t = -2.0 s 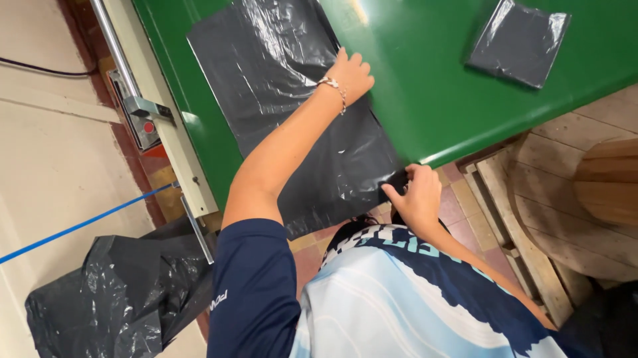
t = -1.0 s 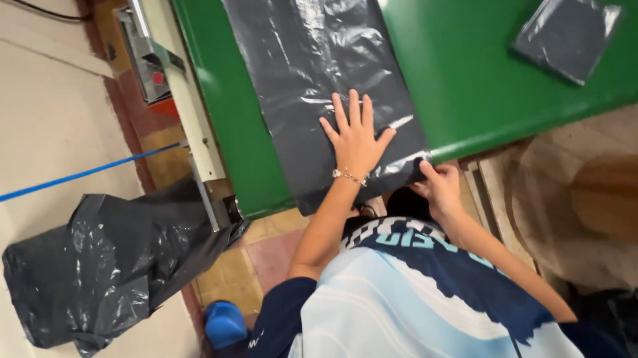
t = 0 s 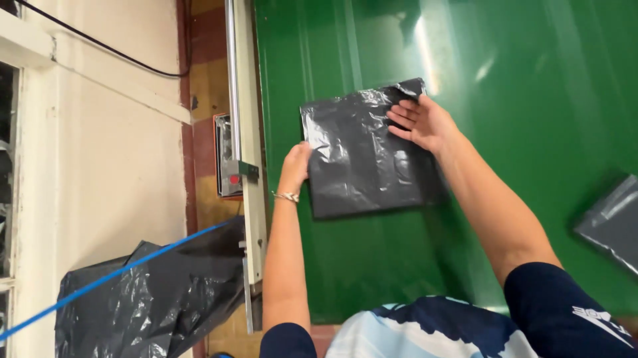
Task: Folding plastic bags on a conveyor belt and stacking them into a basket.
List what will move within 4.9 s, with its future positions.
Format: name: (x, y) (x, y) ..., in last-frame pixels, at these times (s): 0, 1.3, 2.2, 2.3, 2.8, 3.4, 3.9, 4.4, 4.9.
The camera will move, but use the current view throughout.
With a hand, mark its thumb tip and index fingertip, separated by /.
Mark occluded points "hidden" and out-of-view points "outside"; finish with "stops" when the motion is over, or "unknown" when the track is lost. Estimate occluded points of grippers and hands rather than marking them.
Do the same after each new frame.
black plastic bag: (371, 151) (374, 178) (385, 186) (386, 208) (397, 196) (441, 222) outside (635, 220) outside
folded black plastic bag: (613, 224) (613, 224) (613, 224) (613, 224) (613, 224) (613, 224) (617, 222) (622, 221) outside
left hand: (309, 144)/(312, 147) (314, 175)/(297, 167) (353, 226)/(359, 207) (377, 255)/(366, 250) (369, 194)/(361, 192) (426, 217)/(413, 212) (622, 193)/(596, 191) (617, 196)/(585, 180) outside
right hand: (419, 95)/(402, 104) (429, 203)/(426, 195) (362, 243)/(355, 220) (369, 258)/(369, 257) (414, 206)/(409, 204) (449, 227)/(450, 223) outside outside outside

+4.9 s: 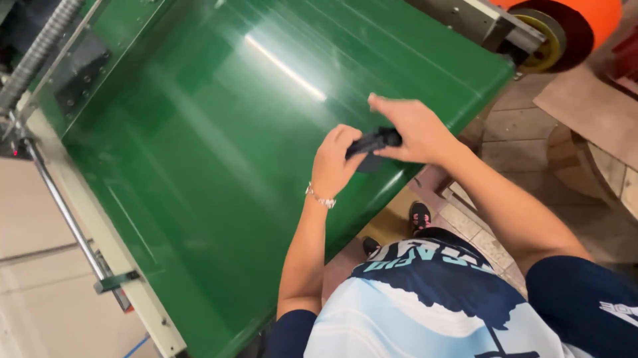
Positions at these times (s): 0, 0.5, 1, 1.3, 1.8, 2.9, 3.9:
black plastic bag: (372, 147) (482, 194) (625, 154) outside stops
folded black plastic bag: (372, 145) (480, 193) (616, 156) hidden hidden hidden hidden
black plastic bag: hidden hidden hidden hidden hidden (424, 76) (407, 110)
left hand: (366, 152)/(361, 139) (453, 196)/(447, 171) (533, 213)/(533, 214) (539, 222)/(540, 222) (560, 226)/(562, 226) (546, 233)/(549, 233) (408, 221)/(403, 192)
right hand: (377, 155)/(368, 101) (503, 190)/(506, 195) outside outside outside outside (552, 231)/(550, 216)

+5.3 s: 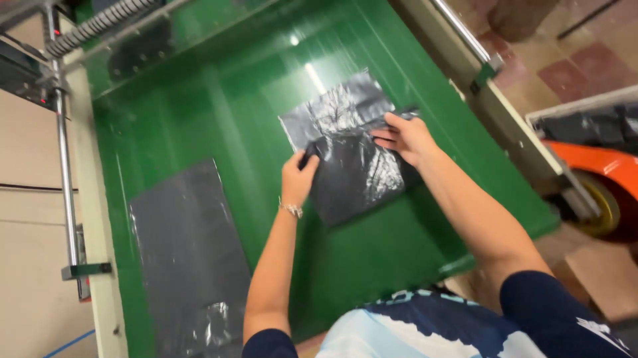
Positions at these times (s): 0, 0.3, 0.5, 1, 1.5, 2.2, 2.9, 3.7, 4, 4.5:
black plastic bag: (351, 154) (356, 134) (361, 135) (358, 135) (355, 148) (365, 148) (391, 164) (374, 176) stops
black plastic bag: (191, 264) (191, 264) (191, 264) (191, 264) (191, 264) (191, 264) (191, 264) (210, 275) (213, 284) (192, 316)
left hand: (317, 156)/(312, 154) (300, 120)/(294, 121) (303, 118)/(293, 120) (311, 127)/(337, 131) (301, 167)/(285, 163) (337, 195)/(334, 197) (368, 156)/(355, 161) (204, 306)/(203, 292) (199, 329)/(199, 320) outside
right hand: (385, 115)/(387, 120) (363, 84)/(365, 79) (361, 90)/(360, 73) (361, 91)/(358, 82) (406, 153)/(402, 147) (359, 183)/(347, 153) (407, 174)/(399, 170) (274, 301)/(265, 288) (244, 317)/(233, 290) outside

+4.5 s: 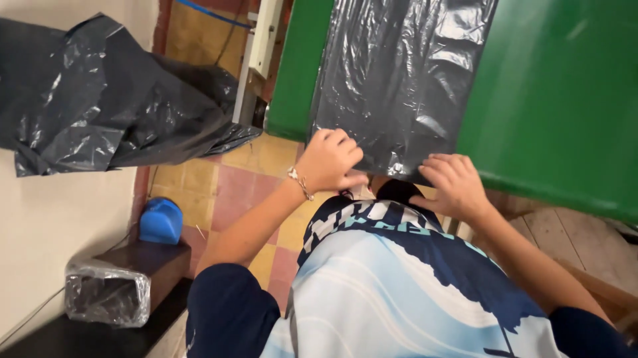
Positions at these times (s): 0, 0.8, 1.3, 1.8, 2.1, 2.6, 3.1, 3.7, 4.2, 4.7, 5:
black plastic bag: (399, 80) outside outside outside outside (418, 2) outside outside (426, 62) (435, 59) (482, 69)
left hand: (370, 179)/(351, 158) outside outside outside outside outside outside (385, 13)/(376, 18) (391, 30)/(398, 63) (413, 46)/(400, 30) (469, 48)/(468, 42)
right hand: (408, 197)/(419, 170) outside outside outside (472, 30)/(473, 20) outside outside (395, 38)/outside (426, 102)/(420, 99) (455, 71)/(462, 68) (488, 88)/(542, 50)

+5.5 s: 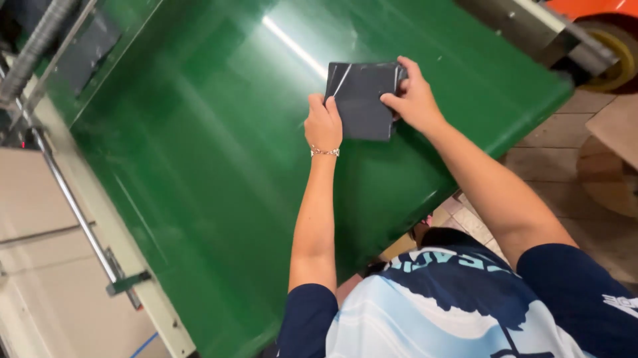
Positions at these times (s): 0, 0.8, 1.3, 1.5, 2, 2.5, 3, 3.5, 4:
black plastic bag: (376, 100) (372, 99) (554, 203) (617, 215) outside outside outside outside outside
black plastic bag: (362, 100) (379, 99) (587, 218) outside outside outside outside outside outside
left hand: (329, 100)/(325, 103) (359, 91)/(349, 85) (576, 201)/(584, 182) outside outside outside outside outside outside
right hand: (384, 97)/(398, 58) (394, 103)/(418, 77) (605, 213)/(636, 194) outside outside outside outside outside outside

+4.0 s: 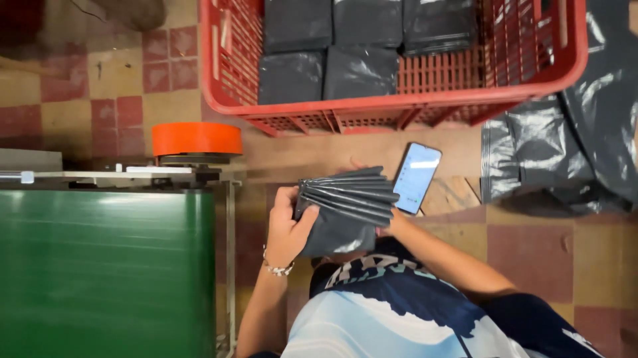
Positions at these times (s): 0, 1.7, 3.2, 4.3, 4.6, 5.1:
black plastic bag: hidden (96, 308) (58, 332) (49, 291) (38, 307) (46, 316)
left hand: (314, 204)/(302, 194) (252, 274)/(230, 270) (124, 293)/(119, 276) (26, 318)/(16, 331) (32, 349)/(59, 309) (77, 336)/(67, 348)

